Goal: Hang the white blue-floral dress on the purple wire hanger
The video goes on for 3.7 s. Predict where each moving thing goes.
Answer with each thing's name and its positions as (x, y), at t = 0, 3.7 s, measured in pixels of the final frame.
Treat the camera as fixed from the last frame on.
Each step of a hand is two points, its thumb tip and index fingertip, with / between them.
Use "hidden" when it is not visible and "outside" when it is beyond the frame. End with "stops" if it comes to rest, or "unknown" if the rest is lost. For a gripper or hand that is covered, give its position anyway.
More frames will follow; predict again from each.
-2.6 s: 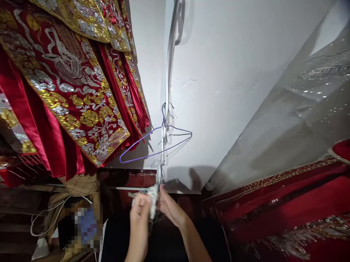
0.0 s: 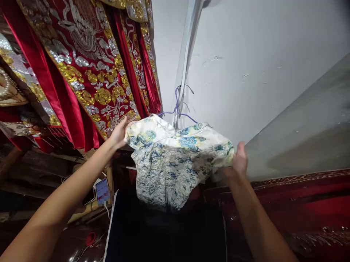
white blue-floral dress: (172, 162) (168, 151)
left hand: (133, 116)/(139, 122) (172, 183)/(172, 179)
right hand: (231, 138)/(216, 139) (171, 176)/(171, 189)

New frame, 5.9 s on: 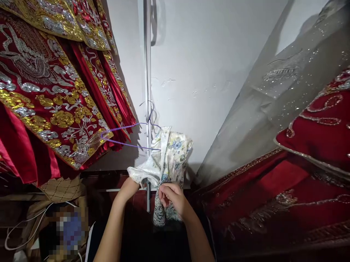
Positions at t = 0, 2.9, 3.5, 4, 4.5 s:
white blue-floral dress: (167, 166) (159, 179) (159, 170) (147, 185) (123, 208)
purple wire hanger: (143, 134) (143, 134) (143, 134) (142, 148) (123, 179)
left hand: (142, 176)/(140, 180) (121, 143)/(121, 136) (131, 137)/(130, 124) (137, 149)/(146, 145) (121, 185)/(125, 189)

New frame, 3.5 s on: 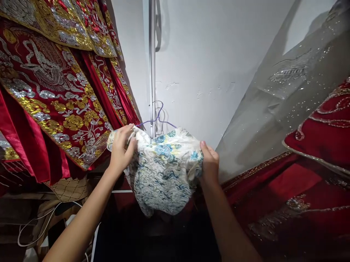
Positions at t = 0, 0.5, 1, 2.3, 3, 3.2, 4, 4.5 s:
white blue-floral dress: (164, 171) (153, 186) (129, 207) (155, 166) (149, 168) (157, 172) (149, 172) (152, 169)
purple wire hanger: (156, 127) (147, 150) (130, 180) (154, 136) stops
left hand: (136, 139)/(135, 126) (142, 151)/(151, 146) (128, 185)/(132, 189) (153, 182)/(154, 176) (155, 178)/(144, 177) (152, 152)/(139, 149) (150, 152)/(141, 148) (152, 156)/(146, 147)
right hand: (202, 140)/(197, 144) (174, 196)/(170, 194) (177, 178)/(178, 159) (194, 140)/(189, 144) (154, 192)/(156, 197) (152, 192)/(156, 200) (153, 147)/(150, 149) (152, 153)/(153, 157)

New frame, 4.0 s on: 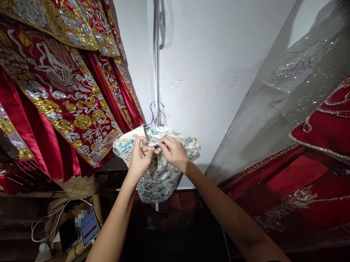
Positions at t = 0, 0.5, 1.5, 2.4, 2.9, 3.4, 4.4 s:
white blue-floral dress: (157, 167) (160, 165) (164, 173) (158, 199) (175, 221) (152, 190) (155, 174)
left hand: (158, 148)/(148, 144) (160, 152)/(154, 143) (140, 139)/(141, 137) (185, 223)/(189, 203) (158, 188)/(173, 195) (139, 192)/(137, 193) (120, 158)/(121, 161)
right hand: (160, 143)/(157, 146) (159, 149)/(161, 153) unknown

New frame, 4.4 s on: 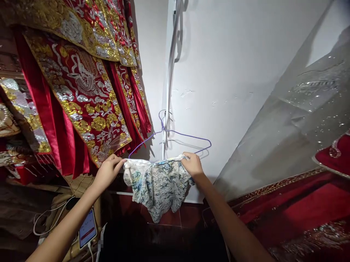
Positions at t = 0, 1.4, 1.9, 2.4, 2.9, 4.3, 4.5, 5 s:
white blue-floral dress: (159, 183) (164, 187) (172, 177) (167, 186) (170, 176) (163, 176) (160, 177) (156, 183)
purple wire hanger: (167, 142) (169, 143) (165, 140) (164, 139) (159, 132) (169, 135) (168, 146) (174, 144)
left hand: (127, 162)/(127, 166) (147, 144)/(148, 140) (135, 133)/(139, 132) (136, 147)/(137, 149) (136, 140)/(136, 145) (142, 176)/(147, 175) (147, 187)/(146, 183) (145, 196)/(141, 191)
right hand: (183, 160)/(184, 163) (197, 166)/(205, 145) (203, 158)/(202, 160) (221, 153)/(204, 146) (248, 122)/(235, 109) (184, 157)/(187, 132) (184, 173)/(180, 152) (168, 191)/(170, 203)

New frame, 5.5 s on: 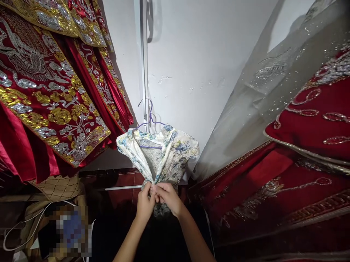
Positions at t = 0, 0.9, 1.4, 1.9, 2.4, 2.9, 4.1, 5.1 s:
white blue-floral dress: (157, 164) (145, 165) (143, 156) (144, 156) (149, 157) (150, 162) (154, 165) (148, 181)
left hand: (155, 190)/(155, 194) (161, 198)/(163, 198) (150, 165)/(150, 160) (147, 158)/(146, 156) (152, 177)/(153, 180) (150, 182)/(153, 178) (150, 144)/(152, 139) (133, 167)/(135, 167)

